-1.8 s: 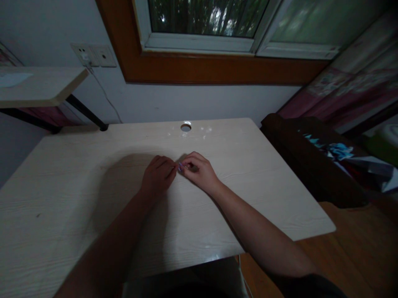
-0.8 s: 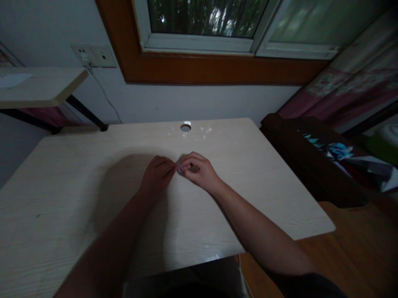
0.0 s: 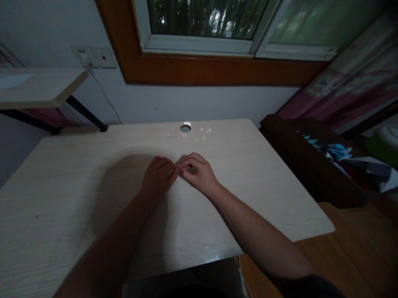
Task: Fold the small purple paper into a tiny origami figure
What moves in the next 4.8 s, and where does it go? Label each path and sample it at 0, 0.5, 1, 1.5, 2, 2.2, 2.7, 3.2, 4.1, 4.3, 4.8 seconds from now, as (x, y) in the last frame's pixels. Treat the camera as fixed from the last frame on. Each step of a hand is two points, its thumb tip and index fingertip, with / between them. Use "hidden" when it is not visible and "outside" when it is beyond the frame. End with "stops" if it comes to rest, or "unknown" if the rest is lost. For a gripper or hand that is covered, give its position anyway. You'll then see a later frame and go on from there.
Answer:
left hand: (177, 168)/(177, 171) (176, 167)/(177, 169) (176, 168)/(177, 169) (176, 168)/(176, 169) (175, 167)/(175, 169) (175, 167)/(175, 169) (176, 168)/(176, 169) (175, 168)/(176, 168) (176, 167)/(175, 164) (176, 166)/(174, 163) (175, 167)/(173, 158)

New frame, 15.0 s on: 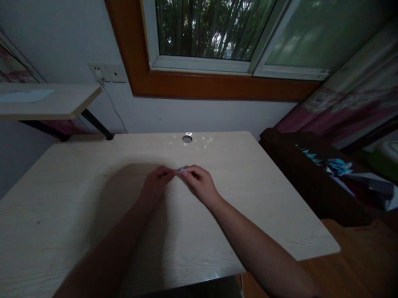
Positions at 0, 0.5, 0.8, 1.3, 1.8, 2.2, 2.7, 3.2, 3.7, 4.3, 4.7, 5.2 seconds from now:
small purple origami paper: (181, 171) (180, 171) (180, 172) (179, 172) (180, 172) (180, 177) (179, 175) (179, 174) (178, 179) (178, 178) (178, 174) (177, 174)
right hand: (183, 173)/(181, 174) (182, 174)/(180, 174) (182, 174)/(180, 174) (182, 174)/(180, 176) (183, 174)/(181, 177) (183, 175)/(181, 182) (184, 174)/(182, 181) (182, 178)/(184, 175) (182, 180)/(180, 180) stops

